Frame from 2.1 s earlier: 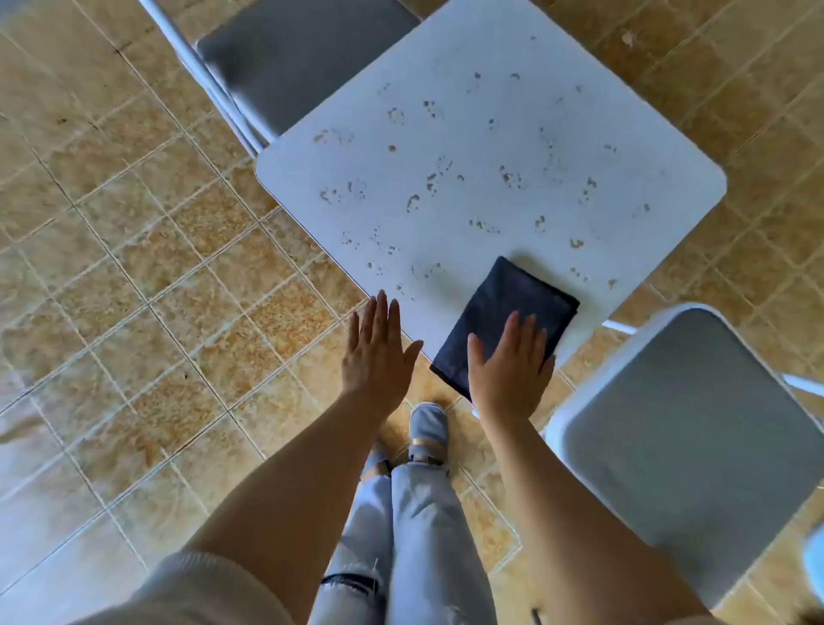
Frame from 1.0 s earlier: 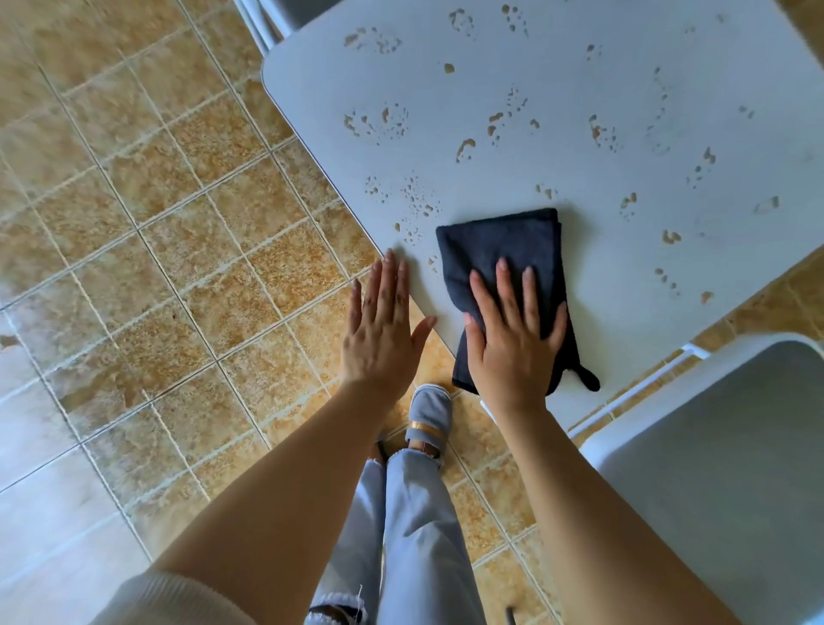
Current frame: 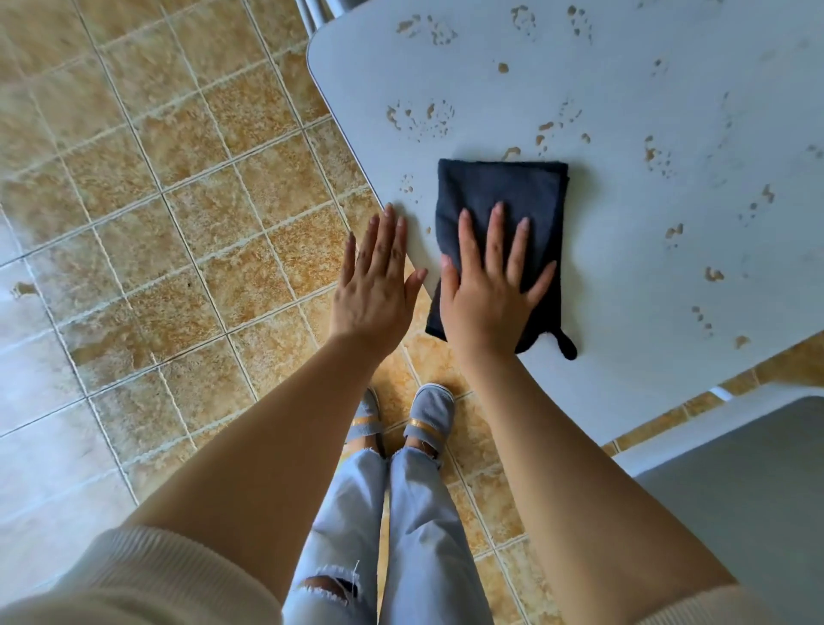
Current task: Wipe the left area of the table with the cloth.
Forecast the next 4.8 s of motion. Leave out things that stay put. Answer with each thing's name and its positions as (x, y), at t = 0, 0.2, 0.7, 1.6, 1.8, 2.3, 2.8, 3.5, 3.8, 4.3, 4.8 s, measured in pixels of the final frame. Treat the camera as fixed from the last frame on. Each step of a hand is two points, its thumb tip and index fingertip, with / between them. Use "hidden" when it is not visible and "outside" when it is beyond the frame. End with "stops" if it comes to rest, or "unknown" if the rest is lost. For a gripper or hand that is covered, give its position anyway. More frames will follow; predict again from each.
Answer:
dark navy cloth: (500, 251) (497, 281) (476, 266) (536, 231) (501, 169) (527, 239) (465, 207) (438, 174) (504, 138) (523, 150) (444, 73)
left hand: (417, 265)/(393, 215) (415, 259)/(393, 208) (377, 197)/(359, 148) (364, 174)/(349, 126) (362, 172)/(349, 124) (370, 176)/(349, 125) (354, 115)/(333, 69) (349, 108)/(329, 67) (347, 104)/(324, 63) (354, 64)/(328, 29) (354, 67)/(326, 29)
right hand: (454, 261)/(476, 223) (451, 291)/(477, 247) (442, 269)/(454, 225) (496, 214)/(527, 182) (456, 164)/(488, 132) (493, 229)/(520, 196) (437, 213)/(454, 169) (404, 181)/(412, 135) (460, 131)/(483, 93) (484, 152)/(506, 116) (415, 87)/(423, 45)

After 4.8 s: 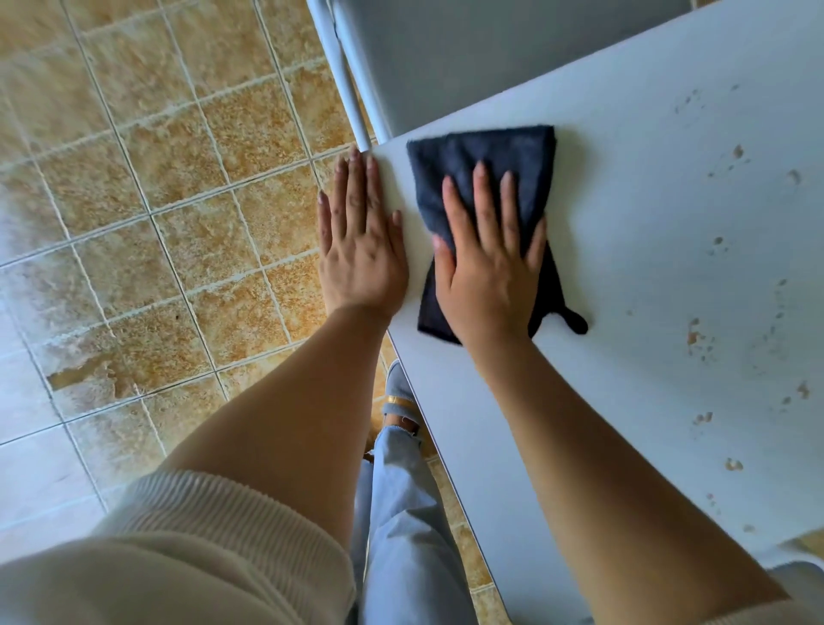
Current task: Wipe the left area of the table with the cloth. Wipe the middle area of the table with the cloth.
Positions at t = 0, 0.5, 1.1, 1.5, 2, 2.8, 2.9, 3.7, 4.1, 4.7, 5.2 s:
dark navy cloth: (487, 229) (535, 183) (580, 275) (504, 406) (573, 352) (553, 360) (530, 412) (629, 559) (733, 467) (762, 487) (666, 469)
left hand: (386, 210)/(358, 160) (383, 209)/(356, 161) (384, 208)/(358, 158) (446, 298)/(426, 245) (446, 315)/(432, 261) (444, 312)/(434, 260) (445, 314)/(435, 263) (567, 391)/(560, 337) (565, 389)/(562, 339) (564, 387)/(561, 338) (596, 319)/(589, 264)
right hand: (453, 240)/(467, 193) (486, 173)/(515, 132) (539, 257)/(576, 225) (467, 393)/(491, 354) (532, 334)/(567, 304) (516, 350)/(549, 318) (498, 397)/(525, 363) (597, 538)/(631, 510) (701, 440)/(742, 424) (731, 459)/(771, 440) (647, 453)/(679, 421)

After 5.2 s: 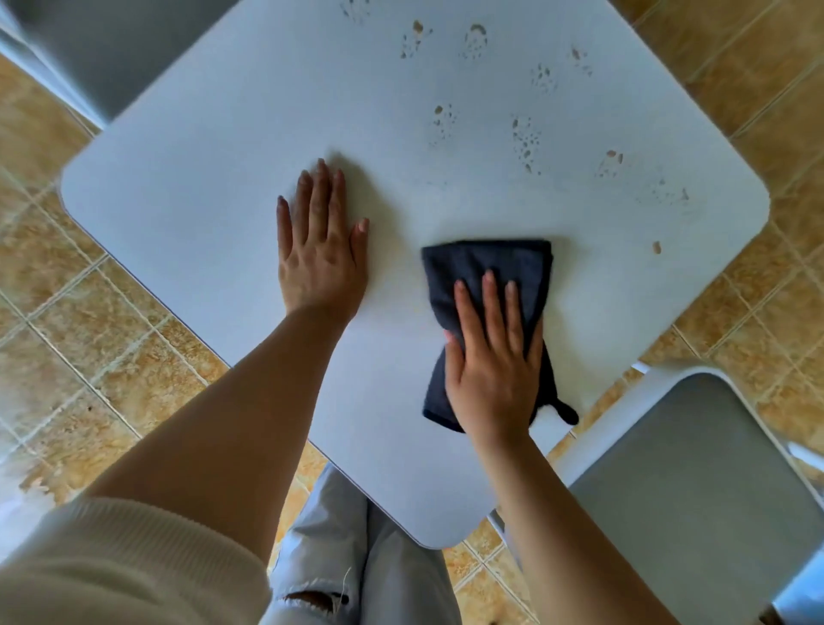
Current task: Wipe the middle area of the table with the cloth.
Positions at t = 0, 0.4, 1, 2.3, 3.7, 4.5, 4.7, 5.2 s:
dark navy cloth: (489, 332) (506, 215) (491, 218) (574, 323) (654, 246) (535, 247) (461, 194) (515, 139)
left hand: (352, 219)/(324, 173) (349, 216)/(323, 168) (347, 215)/(322, 168) (357, 212)/(327, 167) (460, 212)/(442, 160) (404, 177)/(376, 130) (337, 155)/(300, 113) (333, 156)/(298, 112)
right hand: (467, 325)/(483, 284) (461, 208)/(487, 175) (439, 212)/(461, 176) (539, 313)/(560, 275) (616, 237)/(641, 203) (498, 242)/(512, 197) (426, 196)/(431, 151) (473, 140)/(482, 96)

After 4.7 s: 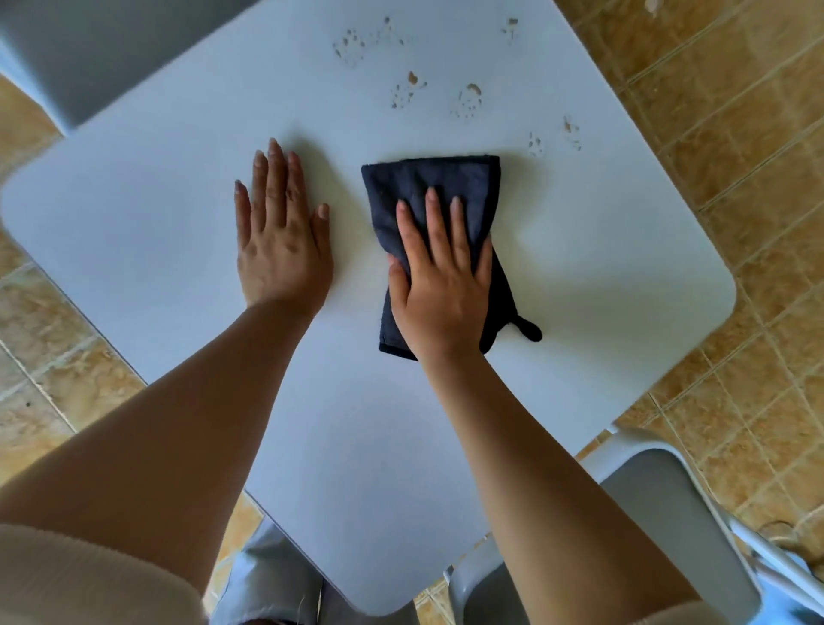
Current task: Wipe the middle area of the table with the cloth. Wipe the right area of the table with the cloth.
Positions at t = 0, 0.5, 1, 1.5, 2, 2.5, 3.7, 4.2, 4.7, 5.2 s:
dark navy cloth: (438, 255) (498, 206) (495, 287) (457, 220) (578, 163) (481, 205) (427, 164) (545, 94) (442, 108) (447, 1)
left hand: (312, 203)/(276, 154) (308, 202)/(275, 152) (307, 202)/(275, 151) (327, 178)/(288, 130) (337, 159)/(295, 106) (336, 158)/(297, 107) (297, 106)/(265, 54) stops
right hand: (401, 253)/(412, 207) (456, 200)/(470, 157) (466, 291)/(468, 247) (422, 224)/(439, 182) (538, 149)/(575, 116) (458, 206)/(469, 160) (390, 169)/(410, 124) (507, 81)/(541, 44) (421, 108)/(425, 64) outside

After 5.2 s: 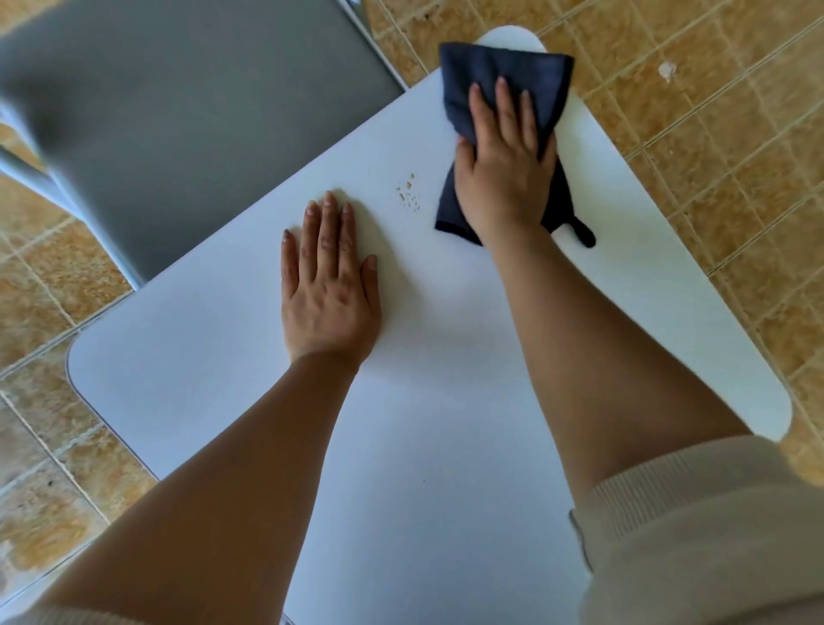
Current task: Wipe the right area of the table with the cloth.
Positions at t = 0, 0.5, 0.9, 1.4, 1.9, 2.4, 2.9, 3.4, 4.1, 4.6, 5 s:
dark navy cloth: (505, 142) (542, 265) (403, 251) (529, 306) (423, 391) (475, 287) (513, 483) (513, 339) (561, 257) (625, 286) (518, 225)
left hand: (360, 255)/(331, 204) (360, 255)/(330, 204) (310, 270)/(288, 224) (284, 332)/(254, 283) (279, 331)/(251, 282) (283, 332)/(255, 283) (386, 362)/(367, 311) (413, 303)/(395, 254) (420, 249)/(400, 200) (419, 223)/(402, 166) (416, 222)/(398, 167)
right hand: (464, 140)/(478, 91) (503, 254)/(520, 209) (367, 267)/(370, 221) (487, 301)/(511, 263) (401, 397)/(405, 348) (434, 286)/(455, 245) (490, 472)/(503, 427) (480, 335)/(500, 290) (518, 254)/(540, 215) (588, 272)/(619, 240) (486, 225)/(495, 180)

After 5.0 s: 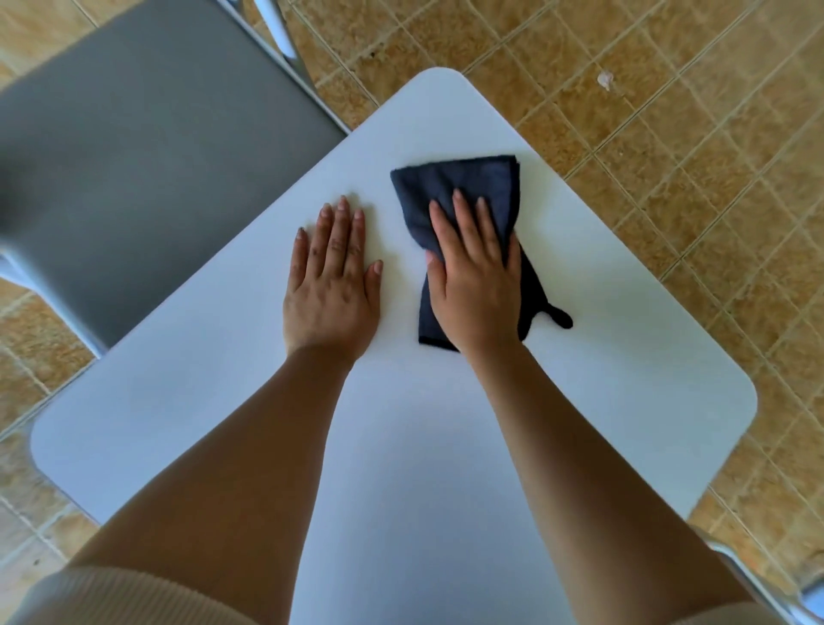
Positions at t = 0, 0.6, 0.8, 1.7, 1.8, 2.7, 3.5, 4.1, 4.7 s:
dark navy cloth: (469, 250) (451, 199) (449, 262) (491, 353) (447, 327) (320, 392) (232, 422) (413, 464) (452, 618)
left hand: (368, 260)/(345, 209) (369, 258)/(345, 208) (362, 255)/(337, 210) (290, 413)/(251, 372) (289, 414)/(250, 372) (215, 488)/(168, 451) (147, 533)/(96, 498) (236, 576)/(182, 546) outside/(205, 588)
right hand: (437, 253)/(441, 210) (416, 199)/(426, 154) (419, 264)/(426, 220) (442, 350)/(457, 306) (405, 333)/(417, 288) (284, 412)/(278, 364) (206, 458)/(182, 412) (362, 473)/(363, 426) (417, 614)/(422, 563)

